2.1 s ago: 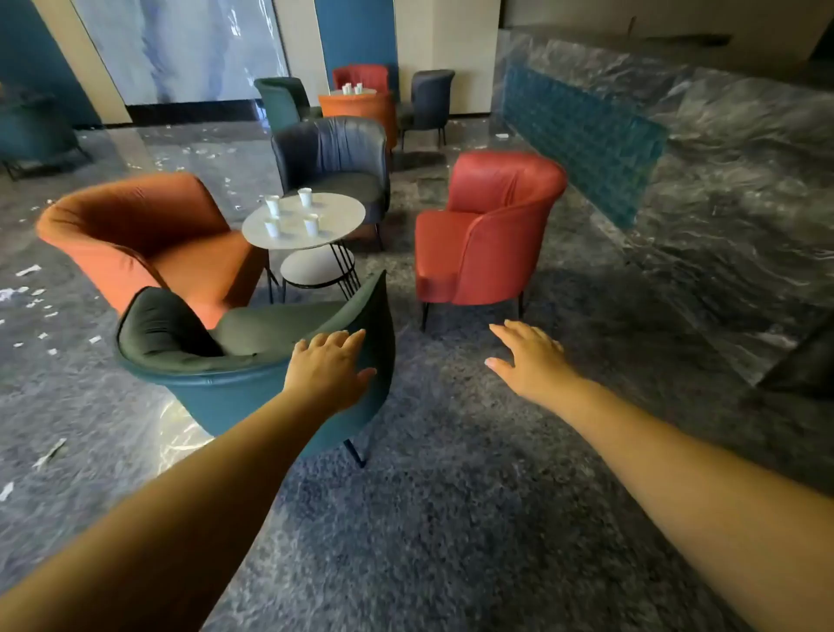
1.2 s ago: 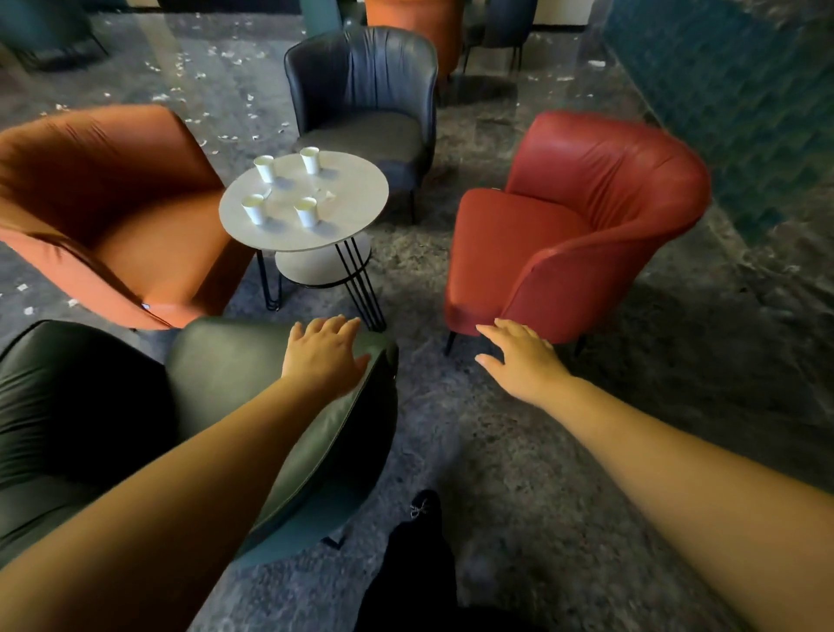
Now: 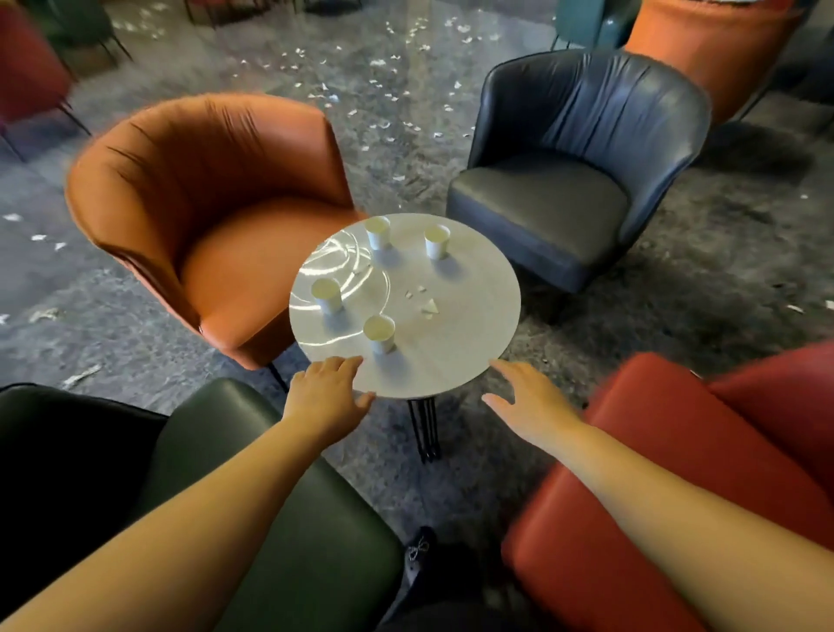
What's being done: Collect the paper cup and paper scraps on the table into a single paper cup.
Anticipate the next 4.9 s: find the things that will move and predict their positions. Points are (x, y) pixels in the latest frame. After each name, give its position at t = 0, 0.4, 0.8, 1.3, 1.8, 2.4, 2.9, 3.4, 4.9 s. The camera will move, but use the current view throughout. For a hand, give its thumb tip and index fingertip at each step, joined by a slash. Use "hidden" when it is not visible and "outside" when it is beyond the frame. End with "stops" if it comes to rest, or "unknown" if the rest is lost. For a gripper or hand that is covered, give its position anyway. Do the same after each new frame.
white paper cup: (379, 334) (379, 334) (379, 334) (379, 334) (388, 305) (389, 299) stops
triangular white paper scrap: (430, 308) (430, 308) (430, 308) (427, 303) (409, 286) hidden hidden hidden hidden
tiny white paper scrap: hidden (427, 315) (427, 315) (427, 315) (427, 315) (427, 315) (427, 315) (427, 315) (403, 287)
left hand: (374, 388)/(359, 349) (367, 339)/(350, 305) (390, 340)/(372, 300) (396, 317)/(377, 288) (397, 314)/(383, 286) stops
right hand: (484, 391)/(490, 358) (451, 335)/(457, 302) (428, 316)/(427, 288) (424, 305)/(427, 292) (407, 288)/(412, 286) (415, 284)/(419, 280) (403, 296)/(403, 289) (403, 284)/(408, 284) (402, 288)/(405, 284)

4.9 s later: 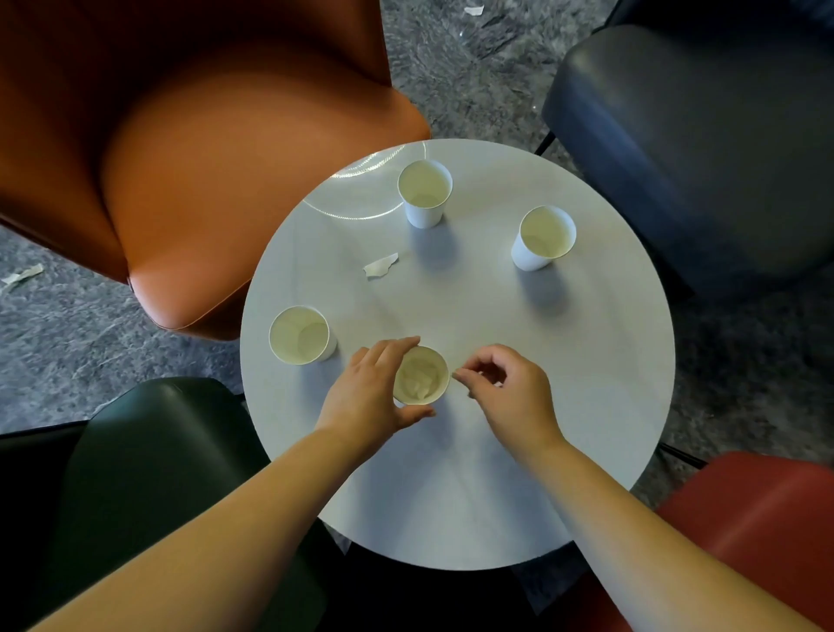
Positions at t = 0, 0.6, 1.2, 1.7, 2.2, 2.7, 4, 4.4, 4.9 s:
white paper cup: (420, 375) (384, 354) (383, 345) (380, 345) (377, 349) (377, 328) (530, 310) (544, 321) (615, 288)
white paper cup: (301, 335) (301, 335) (301, 335) (301, 335) (309, 334) (365, 365) hidden hidden hidden
white paper cup: (425, 193) (425, 193) (425, 193) (425, 193) (425, 193) (425, 193) (437, 186) (551, 211) (543, 238)
left hand: (436, 410)/(415, 334) (404, 380)/(370, 316) (405, 373)/(368, 307) (375, 384)/(350, 307) (332, 357)/(277, 289) (393, 369)/(360, 303) (434, 215)/(430, 211) (537, 241)/(536, 237) (532, 276)/(522, 212)
right hand: (457, 372)/(464, 376) (406, 286)/(405, 260) (400, 268)/(402, 270) (408, 333)/(388, 306) (370, 381)/(373, 312) (356, 357)/(374, 293) (505, 333)/(539, 280) (514, 344)/(553, 289) (575, 307)/(633, 249)

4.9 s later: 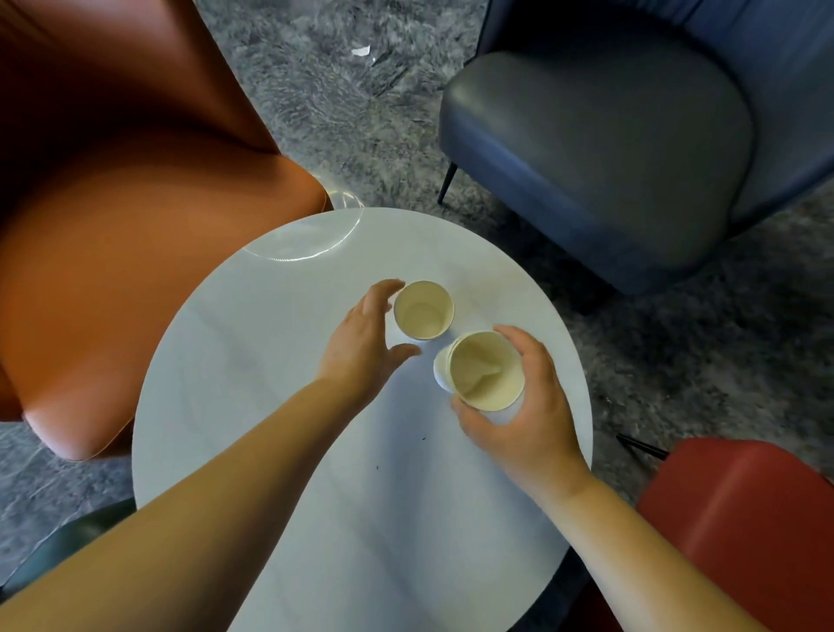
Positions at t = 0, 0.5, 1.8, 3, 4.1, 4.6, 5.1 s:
white paper cup: (483, 370) (438, 315) outside outside outside outside outside
left hand: (422, 350)/(397, 288) (415, 355)/(395, 287) (616, 497)/(614, 427) outside outside outside outside
right hand: (446, 401)/(494, 325) (411, 344)/(445, 277) (782, 598)/outside outside outside outside outside

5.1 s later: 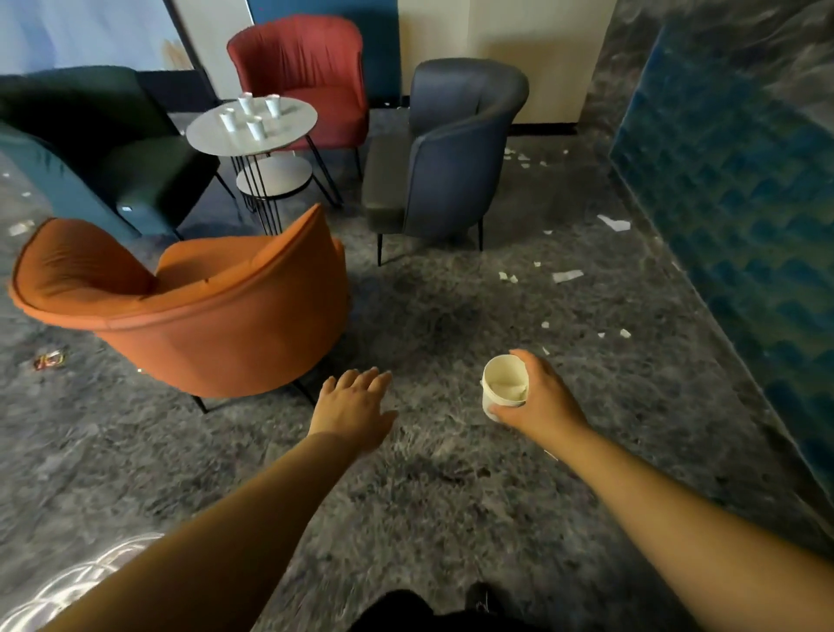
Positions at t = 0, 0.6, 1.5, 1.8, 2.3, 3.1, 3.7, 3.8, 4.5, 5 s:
white paper cup: (504, 384) (440, 203) (360, 103) (327, 89) (294, 83) (276, 101) (265, 104) (267, 106) (273, 103) (279, 107)
white paper cup: (257, 128) (257, 128) (257, 128) (257, 128) (257, 128) (256, 122) (223, 97) (226, 103) (236, 75) (246, 63)
left hand: (398, 405)/(389, 363) (368, 223)/(362, 204) (313, 120)/(300, 111) (285, 107)/(271, 100) (255, 99)/(241, 93) (262, 125)/(251, 119) (230, 104)/(217, 95) (234, 111)/(223, 104) (245, 85)/(235, 78) (256, 76)/(247, 70)
right hand: (488, 408)/(511, 352) (429, 217)/(443, 187) (357, 111)/(359, 92) (324, 96)/(324, 80) (292, 90)/(291, 76) (274, 106)/(274, 97) (261, 108)/(266, 101) (262, 110)/(267, 103) (268, 108)/(273, 99) (274, 111)/(280, 103)

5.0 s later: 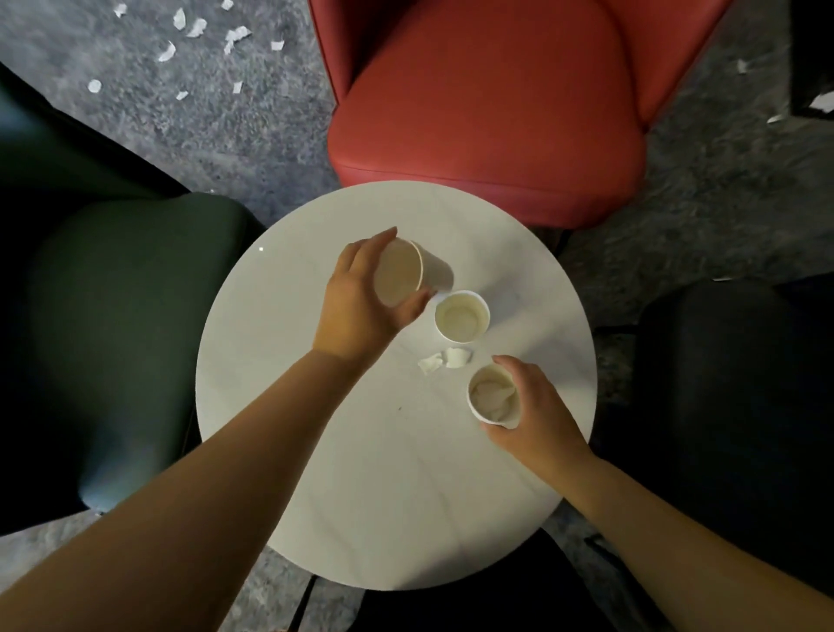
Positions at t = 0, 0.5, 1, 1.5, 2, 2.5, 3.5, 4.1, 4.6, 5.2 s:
white paper cup: (494, 395) (513, 382) (486, 303) (483, 316) (512, 321) (510, 321) (478, 367) (252, 546) outside outside
white paper cup: (403, 271) (471, 322) (449, 330) hidden hidden hidden hidden hidden hidden hidden
left hand: (429, 292)/(388, 231) (474, 358)/(463, 282) (400, 363)/(380, 300) (437, 367)/(425, 346) (468, 362)/(455, 359) (454, 358)/(440, 361) (372, 438)/(363, 426) outside/(145, 620) outside outside
right hand: (478, 420)/(493, 357) (491, 408)/(516, 340) (463, 334)/(493, 264) (466, 348)/(484, 285) (494, 351)/(515, 287) (496, 354)/(512, 287) (470, 406)/(468, 327) (259, 601)/(225, 503) outside outside

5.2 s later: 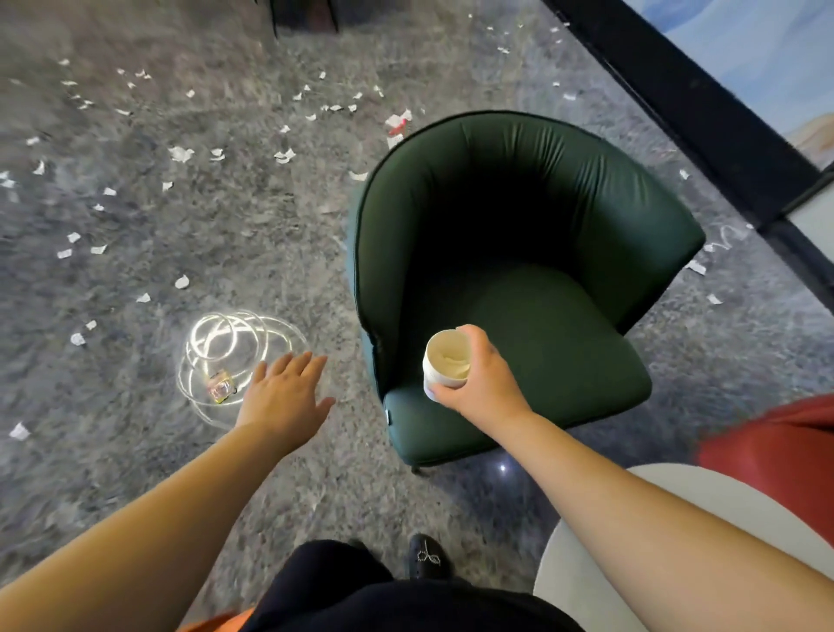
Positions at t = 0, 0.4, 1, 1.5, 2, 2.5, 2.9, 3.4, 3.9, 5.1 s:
white paper cup: (448, 361) (366, 254) (287, 143) (270, 58) (249, 2) outside outside outside outside outside
left hand: (335, 390)/(321, 346) (267, 296)/(260, 262) (208, 173)/(206, 144) (193, 75)/(187, 54) (177, 15)/outside outside outside outside outside outside
right hand: (429, 383)/(454, 329) (346, 272)/(376, 228) (271, 155)/(298, 124) (257, 68)/(279, 44) (237, 11)/outside outside outside outside outside outside

